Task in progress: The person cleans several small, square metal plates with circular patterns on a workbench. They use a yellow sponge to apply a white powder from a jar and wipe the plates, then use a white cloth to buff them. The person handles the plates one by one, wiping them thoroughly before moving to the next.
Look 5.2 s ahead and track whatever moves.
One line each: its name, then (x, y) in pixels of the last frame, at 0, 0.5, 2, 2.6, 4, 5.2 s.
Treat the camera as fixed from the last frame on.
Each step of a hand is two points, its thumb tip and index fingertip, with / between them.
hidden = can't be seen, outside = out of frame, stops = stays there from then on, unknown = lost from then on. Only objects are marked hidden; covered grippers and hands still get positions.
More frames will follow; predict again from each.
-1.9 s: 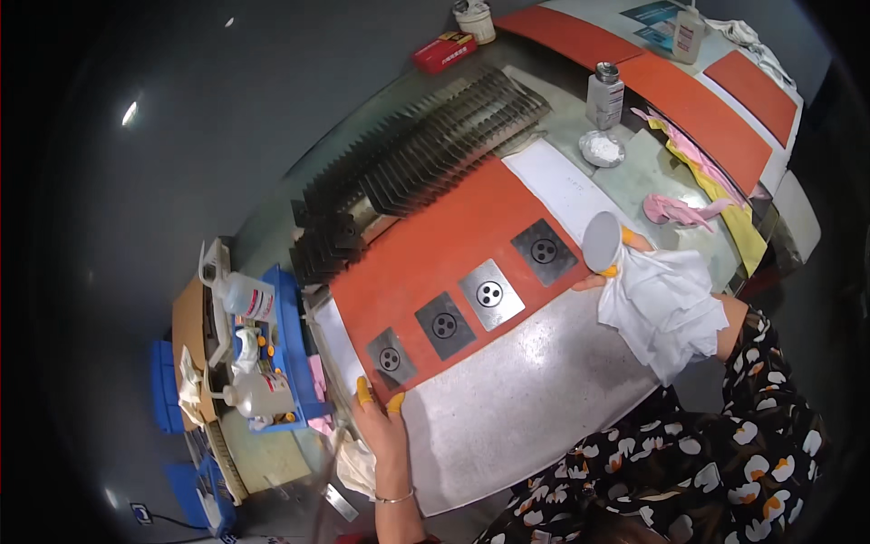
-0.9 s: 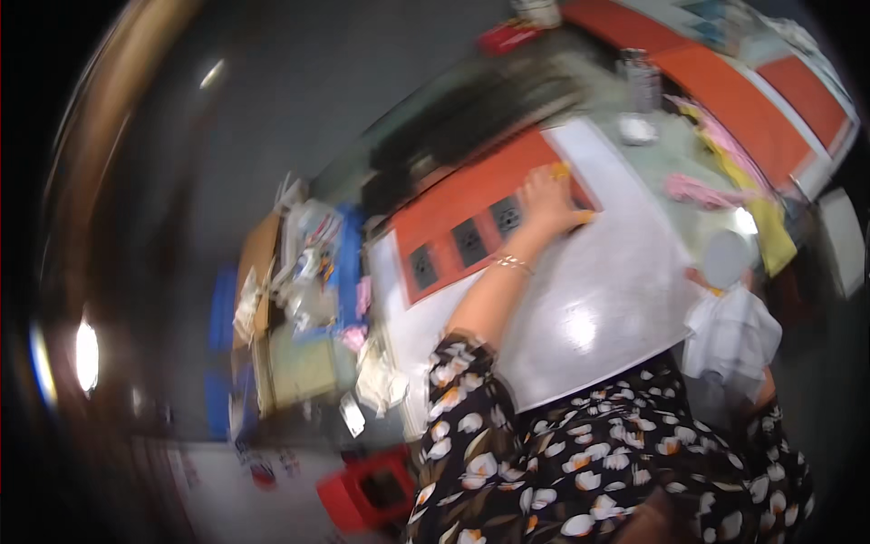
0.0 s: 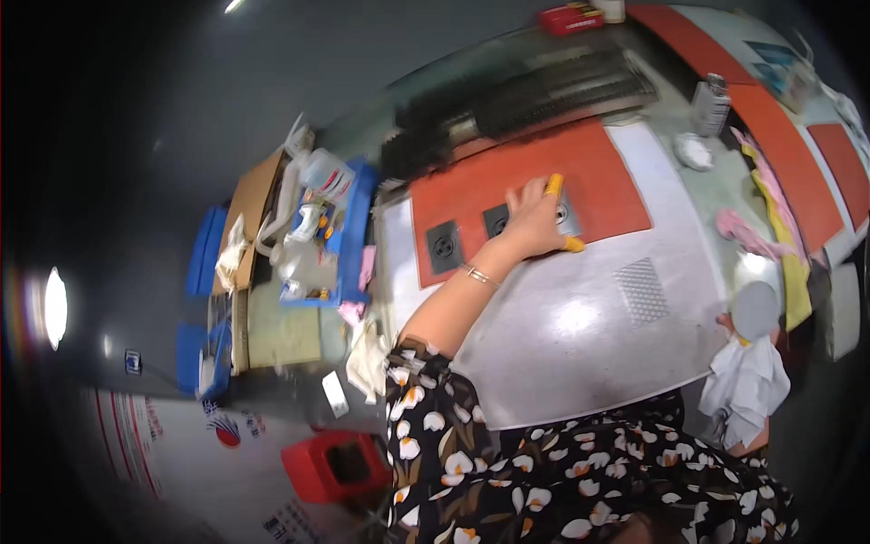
square metal plate with circular pattern: (563, 215) (577, 313) (583, 306) stops
square metal plate with circular pattern: (444, 248) (444, 248) (455, 256) (455, 346) stops
white cloth with round pad: (745, 370) (757, 361) (753, 362) (737, 381) (693, 350) (636, 357)
left hand: (583, 250)/(560, 178) (608, 329)/(585, 256) (478, 274)/(454, 219) (478, 375)/(448, 327) (623, 383)/(621, 338) (582, 396)/(577, 362)
right hand: (758, 317)/(749, 306) (759, 305)/(749, 297) (752, 310)/(741, 304) (716, 306)/(713, 299) (633, 310)/(650, 293) (572, 304)/(588, 287)

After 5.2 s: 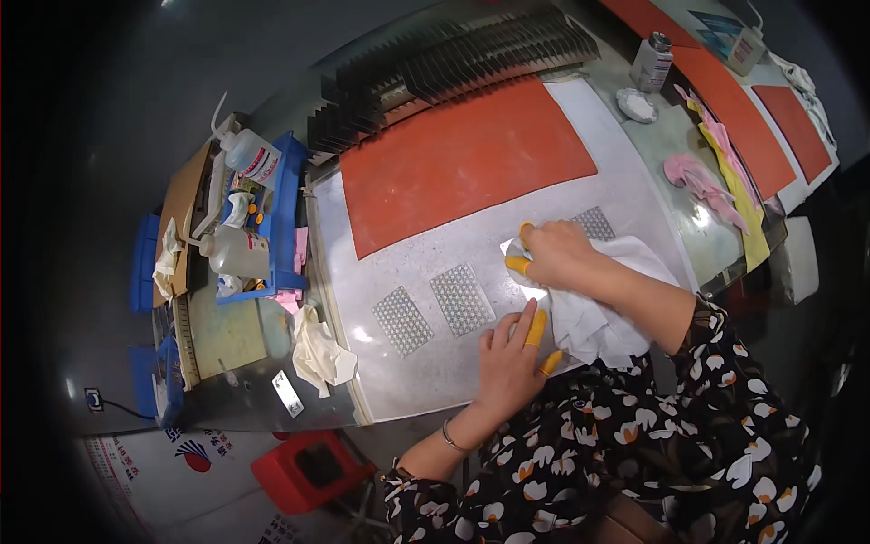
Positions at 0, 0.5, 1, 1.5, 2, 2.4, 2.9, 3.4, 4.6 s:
white cloth with round pad: (595, 310) (620, 344) (530, 323) (561, 361) (464, 325) (474, 351) (501, 370) (601, 386) (711, 321)
left hand: (545, 358)/(534, 323) (480, 370)/(465, 343) (486, 374)/(471, 350) (446, 381)/(434, 361) (429, 374)/(416, 358) (434, 379)/(420, 360) (414, 385)/(399, 369) (480, 328)/(444, 281) (545, 308)/(514, 226)
right hand: (519, 262)/(533, 244) (546, 323)/(567, 298) (444, 285)/(463, 264) (474, 340)/(497, 317) (378, 306)/(387, 283) (399, 319)/(403, 302) (414, 350)/(430, 323) (554, 387)/(553, 365) (707, 275)/(699, 271)

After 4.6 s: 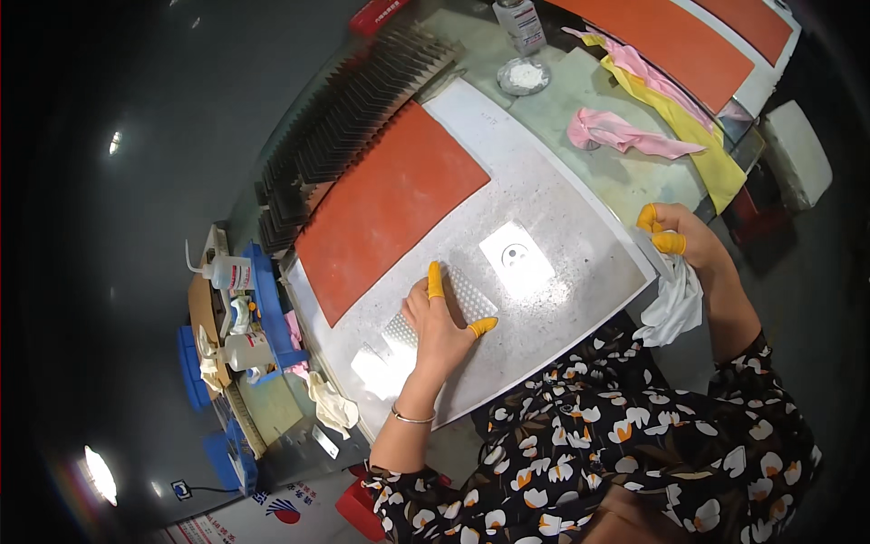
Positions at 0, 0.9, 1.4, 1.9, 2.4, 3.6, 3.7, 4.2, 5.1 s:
square metal plate with circular pattern: (402, 333) (419, 346) (411, 337) stops
white cloth with round pad: (672, 296) (668, 292) (667, 288) (670, 292) (656, 298) (604, 338) (607, 343) (631, 286) (630, 283)
left hand: (493, 325)/(432, 264) (448, 367)/(401, 317) (426, 374)/(382, 325) (403, 383)/(363, 349) (431, 387)/(392, 361) (531, 362)/(512, 333) (516, 365)/(498, 338) (499, 380)/(480, 353) (499, 378)/(481, 351)
right hand: (650, 246)/(645, 240) (648, 233)/(645, 231) (651, 224)/(648, 223) (653, 213)/(654, 219) (614, 238)/(626, 230) (527, 306)/(549, 281) (533, 314)/(555, 289) (540, 343)/(554, 316) (544, 350)/(554, 318)

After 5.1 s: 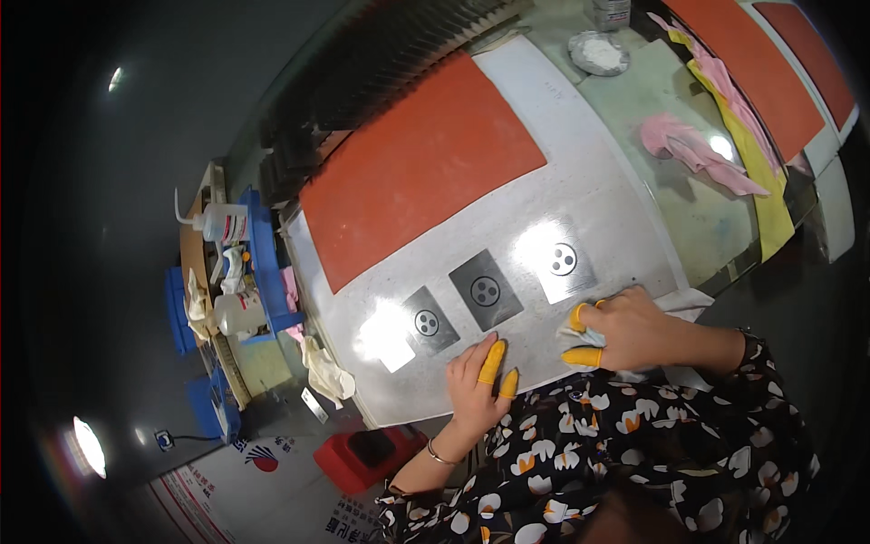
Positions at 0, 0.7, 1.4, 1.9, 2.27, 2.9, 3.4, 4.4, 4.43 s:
white cloth with round pad: (669, 310) (560, 316) (513, 338) (522, 372) (484, 363) (483, 388) (566, 378) (597, 366) (594, 368)
left hand: (511, 374)/(499, 346) (523, 369)/(507, 346) (472, 381)/(448, 355) (458, 390)/(442, 371) (429, 391)/(409, 375) (415, 394)/(399, 386) (405, 390)/(377, 374) (420, 389)/(376, 372) (420, 389)/(376, 372)
right hand: (569, 361)/(583, 327) (472, 277)/(487, 248) (424, 309)/(436, 276) (447, 342)/(468, 315) (400, 338)/(408, 308) (418, 366)/(428, 340) (539, 358)/(557, 329) (589, 341)/(607, 316) (587, 342)/(607, 318)

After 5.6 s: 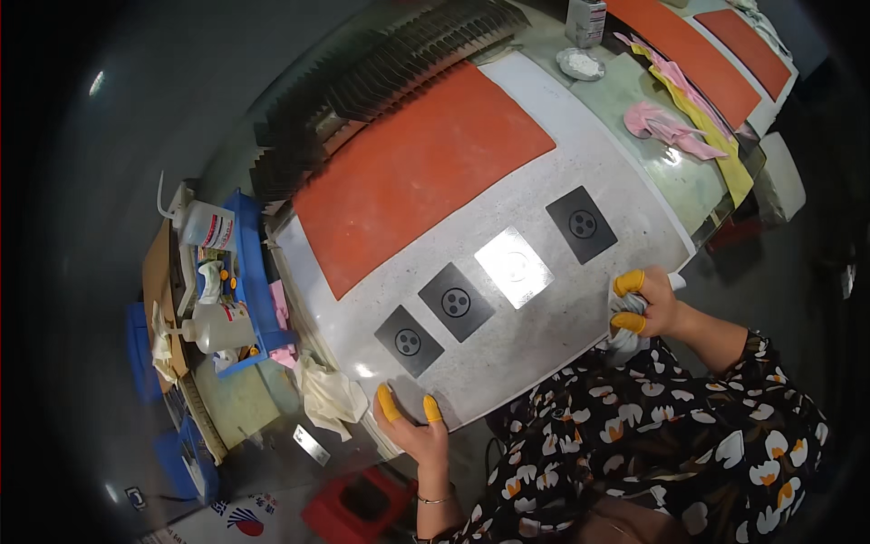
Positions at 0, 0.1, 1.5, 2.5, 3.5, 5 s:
white cloth with round pad: (627, 324) (629, 317) (627, 323) (639, 310) (534, 310) (577, 338)
left hand: (424, 398)/(384, 388) (422, 397)/(382, 387) (436, 370)/(386, 325) (349, 370)/(347, 341) (515, 378)/(491, 365) (441, 409)/(409, 390)
right hand: (609, 324)/(619, 296) (610, 325)/(621, 297) (612, 327)/(616, 300) (635, 316)/(637, 287) (450, 304)/(456, 277) (512, 402)/(503, 380)

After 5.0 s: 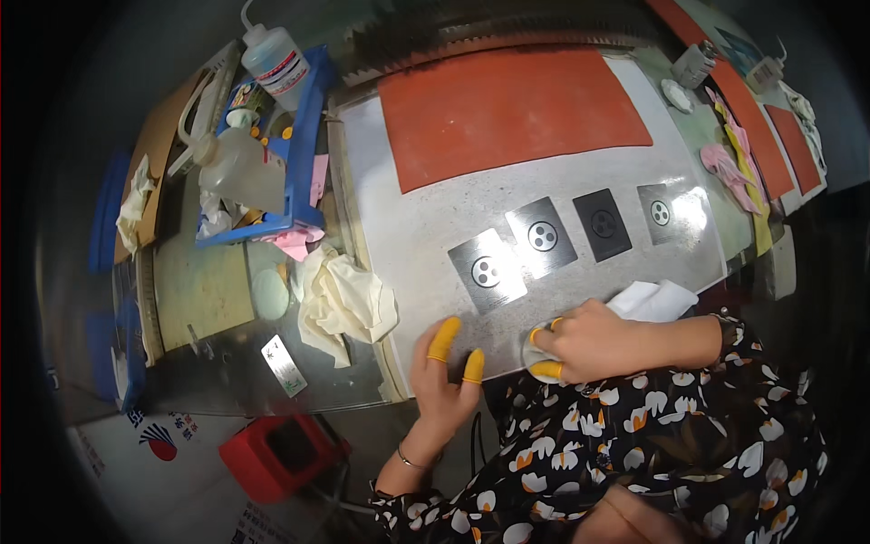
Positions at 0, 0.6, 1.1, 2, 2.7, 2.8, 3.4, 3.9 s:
square metal plate with circular pattern: (487, 271) (488, 281) (489, 283) (487, 277) (446, 65) (439, 37) hidden hidden
white cloth with round pad: (639, 307) (659, 317) (670, 308) (664, 306) (662, 303) (657, 299) (666, 303) (630, 279)
left hand: (478, 355)/(453, 322) (491, 324)/(460, 246) (492, 326)/(465, 249) (488, 322)/(468, 245) (439, 103)/(421, 30) (440, 67)/(424, 9) (477, 40)/outside (551, 344)/(536, 295)
right hand: (556, 361)/(551, 336) (647, 293)/(659, 279) (663, 286)/(670, 273) (649, 285)/(663, 272) (645, 288)/(659, 276) (644, 289)/(658, 276) (651, 292)/(664, 276) (556, 250)/(564, 229)

